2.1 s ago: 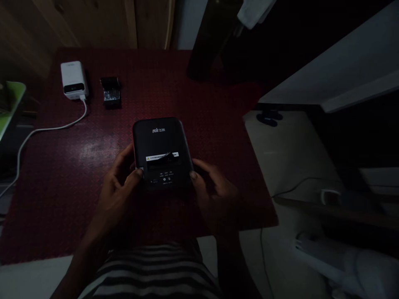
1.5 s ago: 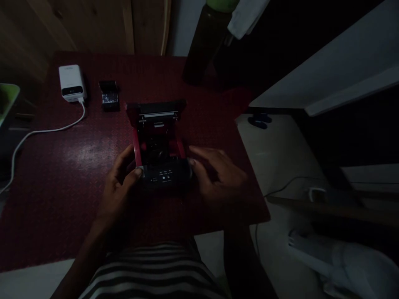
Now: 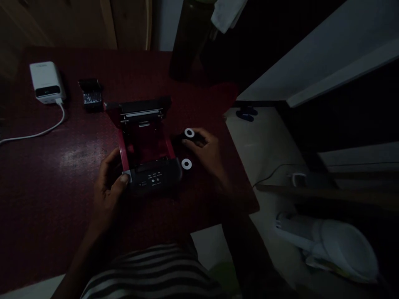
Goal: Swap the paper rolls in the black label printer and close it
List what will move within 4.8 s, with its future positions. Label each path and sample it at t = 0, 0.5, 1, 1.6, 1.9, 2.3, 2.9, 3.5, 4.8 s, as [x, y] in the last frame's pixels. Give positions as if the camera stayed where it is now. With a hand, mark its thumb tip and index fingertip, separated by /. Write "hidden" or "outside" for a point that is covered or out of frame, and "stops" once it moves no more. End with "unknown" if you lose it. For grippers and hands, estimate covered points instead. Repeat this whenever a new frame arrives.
black paper roll with white ends: [186, 165] [186, 165] [202, 168] [143, 152] [147, 152] [142, 152] hidden hidden hidden
left hand: [127, 169]/[123, 149] [127, 170]/[121, 149] [127, 170]/[122, 149] [127, 172]/[122, 149] [127, 172]/[122, 149] [127, 172]/[122, 150] [94, 91]/[116, 104] [134, 157]/[124, 136] [133, 171]/[126, 150]
right hand: [182, 139]/[184, 133] [193, 160]/[191, 149] [195, 172]/[190, 158] [148, 146]/[142, 151] [148, 147]/[141, 152] [149, 159]/[134, 164] [148, 161]/[148, 174] [156, 173]/[148, 183] [170, 178]/[180, 158]

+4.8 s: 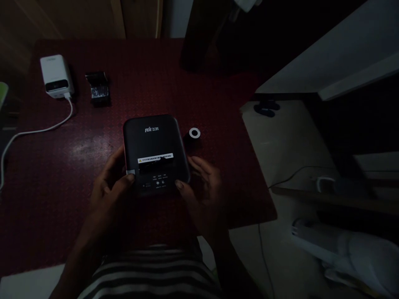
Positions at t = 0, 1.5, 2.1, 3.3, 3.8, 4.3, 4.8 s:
black paper roll with white ends: [193, 136] [193, 136] [193, 136] [215, 142] [150, 145] [153, 148] [149, 148]
black paper roll with white ends: hidden [151, 149] [188, 162] [189, 170] hidden hidden hidden
right hand: [176, 179]/[188, 158] [157, 150]/[146, 145] [187, 170]/[182, 158] [209, 148]/[185, 125] [155, 146]/[145, 146] [152, 141]/[148, 149] [158, 157]/[138, 163]

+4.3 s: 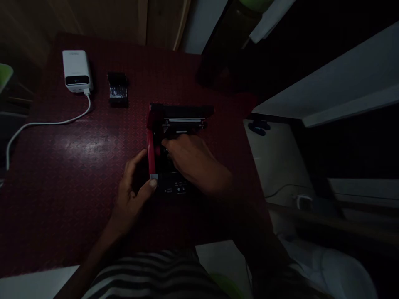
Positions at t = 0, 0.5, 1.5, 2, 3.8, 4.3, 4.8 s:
left hand: [155, 176]/[148, 150] [156, 175]/[149, 150] [155, 161]/[145, 132] [157, 165]/[150, 138] [153, 178]/[145, 150] stops
right hand: [170, 147]/[163, 154] [180, 164]/[160, 168] [190, 181]/[180, 182] [192, 180]/[179, 175] [167, 143]/[157, 148] [170, 148]/[160, 147] [181, 152]/[169, 154]

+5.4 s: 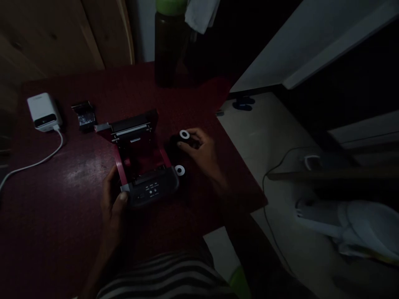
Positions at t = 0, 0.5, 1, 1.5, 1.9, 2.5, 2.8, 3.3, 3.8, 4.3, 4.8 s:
black paper roll with white ends: [183, 138] [174, 143] stops
black paper roll with white ends: [179, 171] [179, 171] [194, 168] [148, 164] [140, 162] [142, 163] [141, 162] [140, 163] hidden hidden hidden
left hand: [126, 188]/[119, 165] [126, 189]/[120, 165] [126, 189]/[119, 165] [125, 189]/[121, 166] [125, 189]/[120, 166] [125, 189]/[120, 166] [125, 189]/[120, 166] [94, 147]/[96, 132] [124, 169]/[114, 153] [127, 172]/[121, 154] [127, 188]/[121, 164]
right hand: [177, 144]/[180, 137] [189, 159]/[186, 151] [186, 175]/[182, 163] [150, 167]/[139, 164] [140, 157]/[140, 164] [148, 162]/[133, 169] [148, 168]/[140, 180] [146, 164]/[144, 176] [153, 178]/[149, 188] [146, 186]/[144, 188] [169, 192]/[173, 172]

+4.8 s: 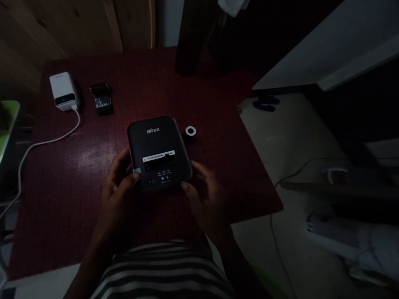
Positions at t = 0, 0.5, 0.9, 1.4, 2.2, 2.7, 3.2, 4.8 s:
black paper roll with white ends: [190, 134] [190, 134] [190, 134] [190, 134] [190, 134] [190, 134] [190, 134] [151, 150]
black paper roll with white ends: hidden hidden [157, 151] [154, 148] [216, 156] [192, 163] [191, 164] hidden
right hand: [181, 181]/[187, 162] [182, 180]/[186, 162] [183, 179]/[185, 163] [154, 144]/[148, 150] [208, 164]/[208, 149] [196, 175]/[189, 155] [186, 142]/[185, 130] [156, 149]/[140, 157]

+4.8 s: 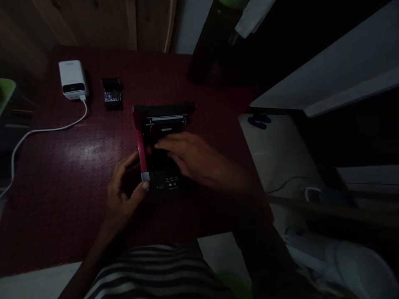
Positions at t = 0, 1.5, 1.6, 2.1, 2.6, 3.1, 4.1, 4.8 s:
black paper roll with white ends: [163, 151] hidden hidden hidden [166, 155] [160, 151] [218, 128] [194, 134]
left hand: [148, 177]/[140, 153] [153, 158]/[142, 136] [148, 157]/[140, 139] [146, 170]/[139, 146] [148, 169]/[142, 146] [147, 175]/[139, 147] stops
right hand: [167, 151]/[150, 158] [175, 171]/[164, 169] [179, 172]/[167, 163] [182, 186]/[197, 162] [183, 185]/[195, 164] [163, 148]/[152, 151] [213, 131]/[217, 123] [205, 159]/[202, 150]

